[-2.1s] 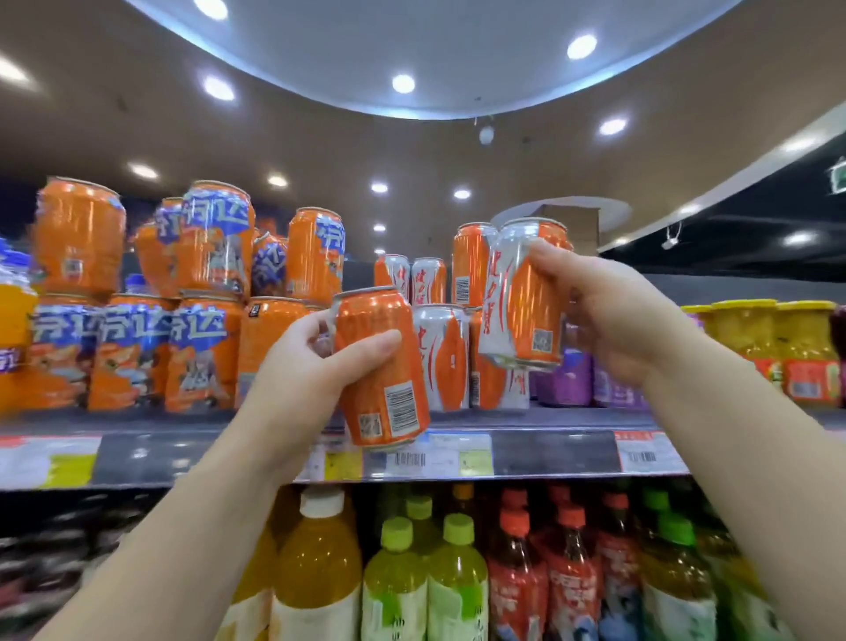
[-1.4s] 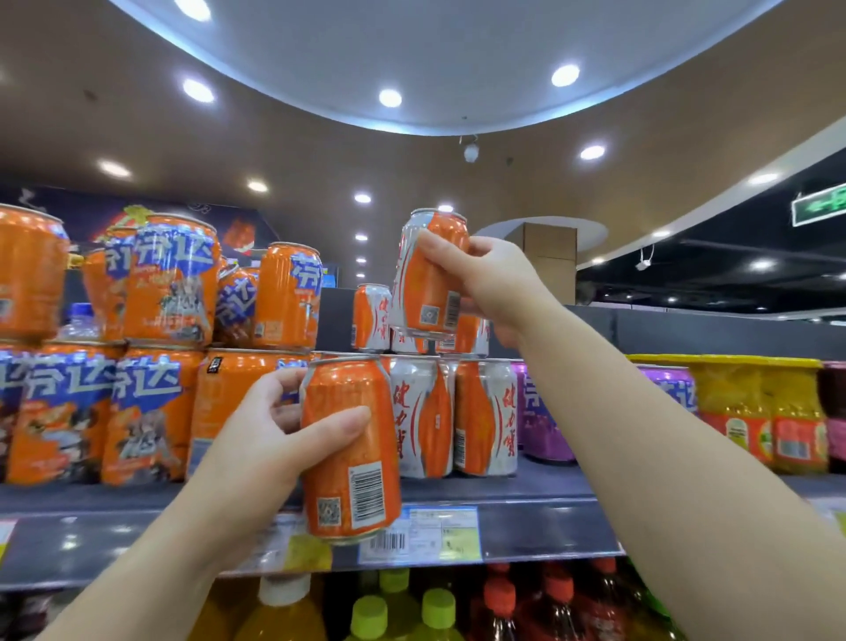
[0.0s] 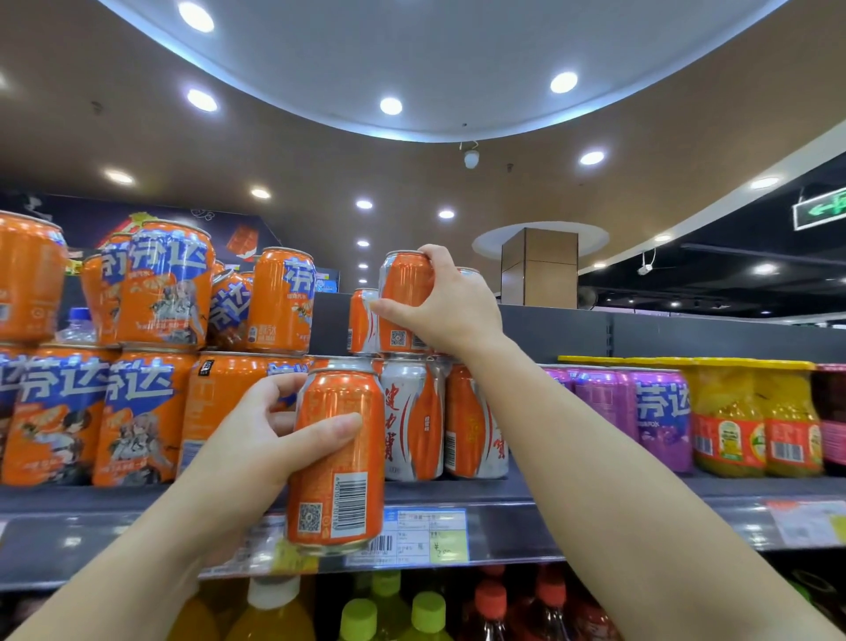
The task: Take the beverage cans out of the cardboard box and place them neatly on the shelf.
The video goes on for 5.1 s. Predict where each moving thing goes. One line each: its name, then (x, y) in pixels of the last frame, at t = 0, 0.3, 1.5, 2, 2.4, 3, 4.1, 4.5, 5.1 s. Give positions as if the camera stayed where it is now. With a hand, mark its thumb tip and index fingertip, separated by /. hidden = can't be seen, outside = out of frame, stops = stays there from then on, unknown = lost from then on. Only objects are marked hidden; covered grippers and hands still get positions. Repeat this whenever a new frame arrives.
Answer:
orange and silver Jianlibao can: (337, 459) (337, 458) (335, 460) (334, 462) (334, 464) (319, 332) (344, 294) (346, 291) (338, 306)
left hand: (351, 435)/(317, 366) (351, 441)/(321, 367) (351, 444)/(319, 365) (353, 446)/(323, 368) (353, 444)/(320, 369) (340, 299)/(297, 260) (369, 271)/(304, 239) (375, 330)/(304, 229) (359, 370)/(276, 262)
right hand: (372, 298)/(418, 251) (371, 294)/(417, 255) (375, 290)/(414, 260) (375, 276)/(408, 267) (386, 282)/(409, 266) (393, 285)/(413, 262) (344, 227)/(359, 210) (335, 248)/(351, 246) (311, 262)/(344, 266)

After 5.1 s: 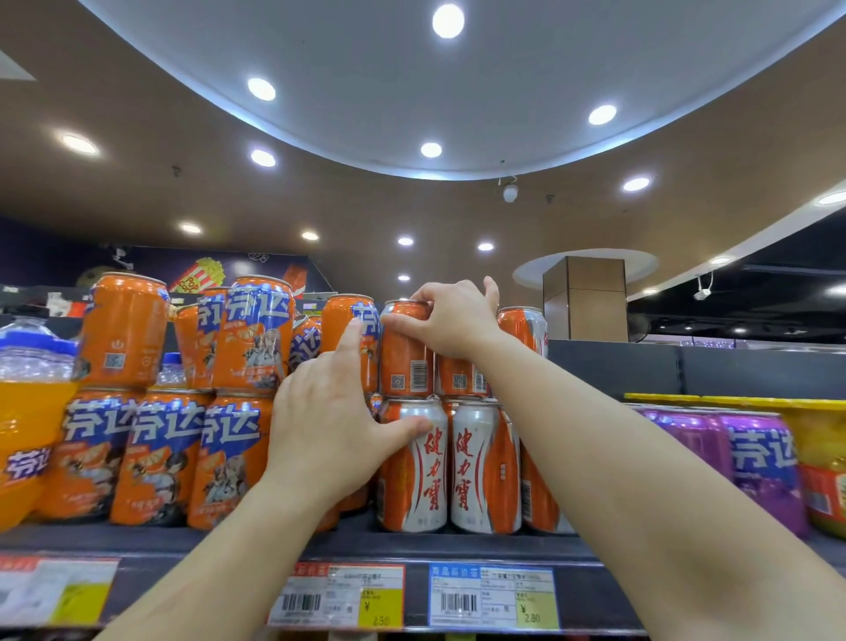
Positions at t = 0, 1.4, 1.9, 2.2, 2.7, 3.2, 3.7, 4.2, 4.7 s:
left hand: (432, 415)/(352, 310) (427, 415)/(355, 311) (451, 424)/(376, 328) (693, 589)/(592, 458) outside unknown
right hand: (379, 307)/(406, 309) (481, 296)/(494, 300) (557, 315)/(556, 320) (707, 458)/(700, 455) outside unknown

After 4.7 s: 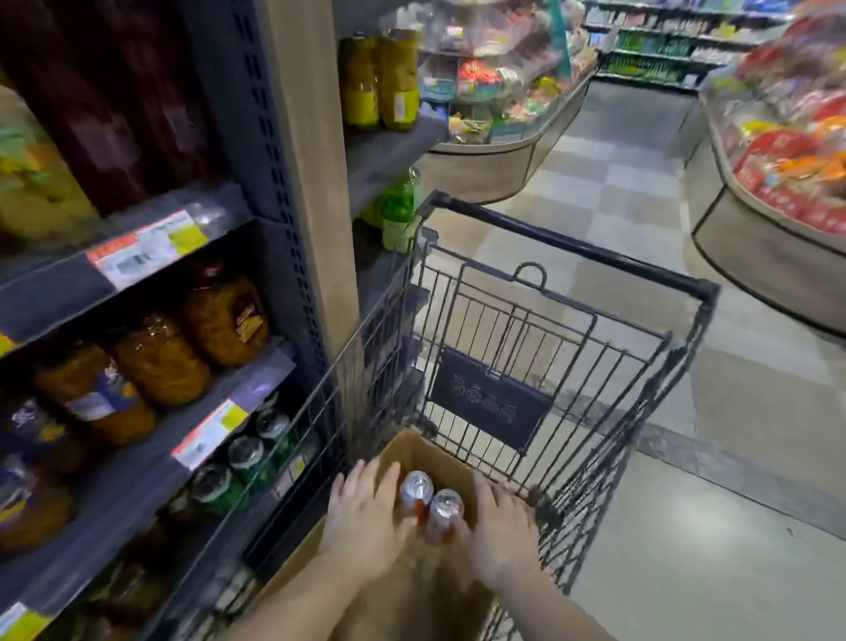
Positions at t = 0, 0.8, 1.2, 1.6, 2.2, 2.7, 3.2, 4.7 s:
orange and silver Jianlibao can: (415, 497) (420, 496) (401, 490) (263, 573) hidden hidden hidden hidden
orange and silver Jianlibao can: (444, 515) (441, 513) (437, 493) (332, 545) hidden hidden hidden hidden
left hand: (413, 503)/(393, 450) (422, 509)/(421, 468) (408, 510)/(399, 461) (286, 608)/(247, 520) unknown
right hand: (454, 505)/(479, 461) (426, 519)/(452, 485) (420, 508)/(441, 461) (307, 598)/(324, 488) unknown

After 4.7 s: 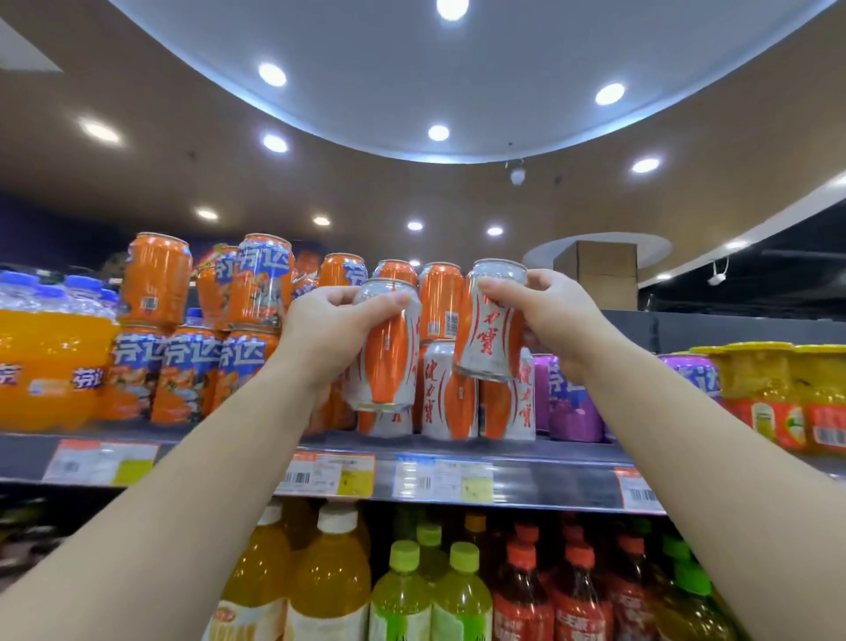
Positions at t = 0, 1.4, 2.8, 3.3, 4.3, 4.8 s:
orange and silver Jianlibao can: (383, 345) (379, 346) (392, 275) (374, 278) (396, 291) (396, 290)
orange and silver Jianlibao can: (490, 320) (450, 296) (444, 312) (444, 312) (454, 291) (455, 292)
left hand: (403, 288)/(391, 295) (393, 293)/(386, 294) (399, 302)/(374, 255) (401, 302)/(371, 266) (422, 327)/(381, 290) (419, 324)/(370, 281)
right hand: (483, 281)/(499, 277) (444, 264)/(466, 243) (365, 278)/(394, 217) (369, 273)/(402, 207) (434, 329)/(480, 250) (436, 336)/(481, 253)

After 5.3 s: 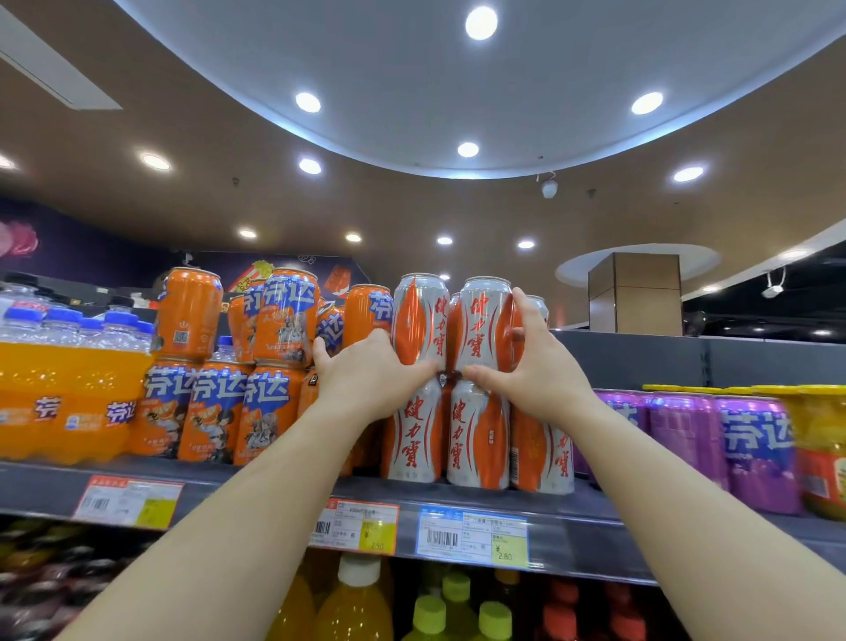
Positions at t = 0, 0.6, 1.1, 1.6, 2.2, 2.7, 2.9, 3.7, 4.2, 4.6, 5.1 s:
orange and silver Jianlibao can: (534, 321) (534, 321) (534, 321) (534, 321) (534, 321) (534, 321) (534, 321) (534, 321) (535, 338) stops
left hand: (443, 348)/(394, 343) (448, 359)/(397, 345) (441, 355)/(403, 348) (436, 357)/(404, 345) (435, 354)/(400, 349) (440, 353)/(401, 362) (440, 354)/(398, 364) (435, 360)/(400, 365) (437, 361)/(399, 360) (439, 362)/(391, 351) (435, 360)/(398, 355)
right hand: (465, 367)/(512, 285) (466, 367)/(517, 288) (467, 366)/(508, 300) (463, 382)/(503, 302) (461, 374)/(506, 310) (533, 386)/(537, 383) (529, 387)/(545, 391) (548, 306)/(567, 283) (511, 344)/(552, 296) (509, 355)/(543, 311) (513, 368)/(529, 329)

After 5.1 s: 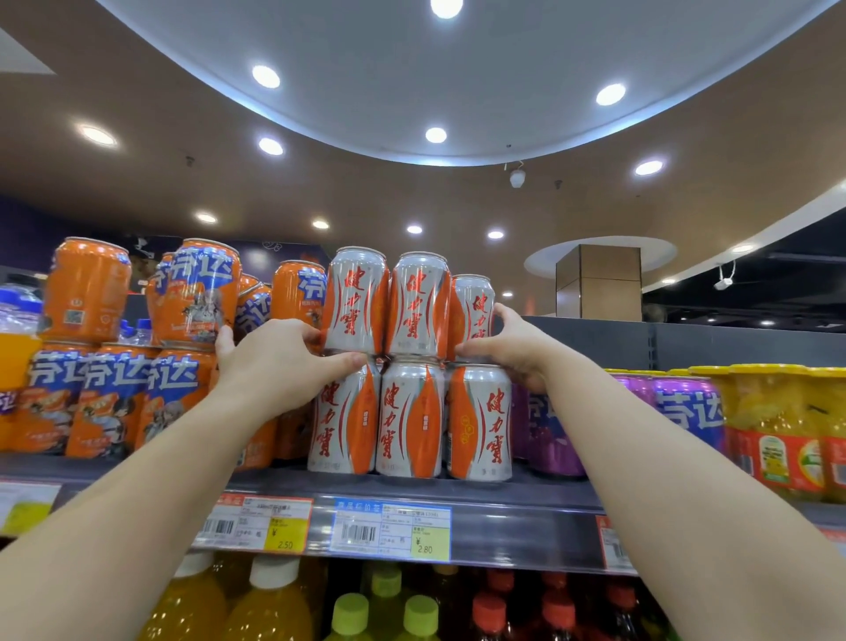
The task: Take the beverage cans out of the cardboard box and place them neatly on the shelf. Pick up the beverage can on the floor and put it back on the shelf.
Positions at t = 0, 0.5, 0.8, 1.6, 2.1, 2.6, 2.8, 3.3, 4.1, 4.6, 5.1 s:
left hand: (364, 342)/(326, 337) (365, 341)/(332, 342) (355, 336)/(319, 322) (371, 415)/(301, 339) (318, 474)/(277, 400) outside unknown
right hand: (453, 351)/(473, 311) (454, 351)/(461, 339) (456, 352)/(467, 327) (421, 419)/(458, 352) (363, 475)/(409, 405) outside outside unknown

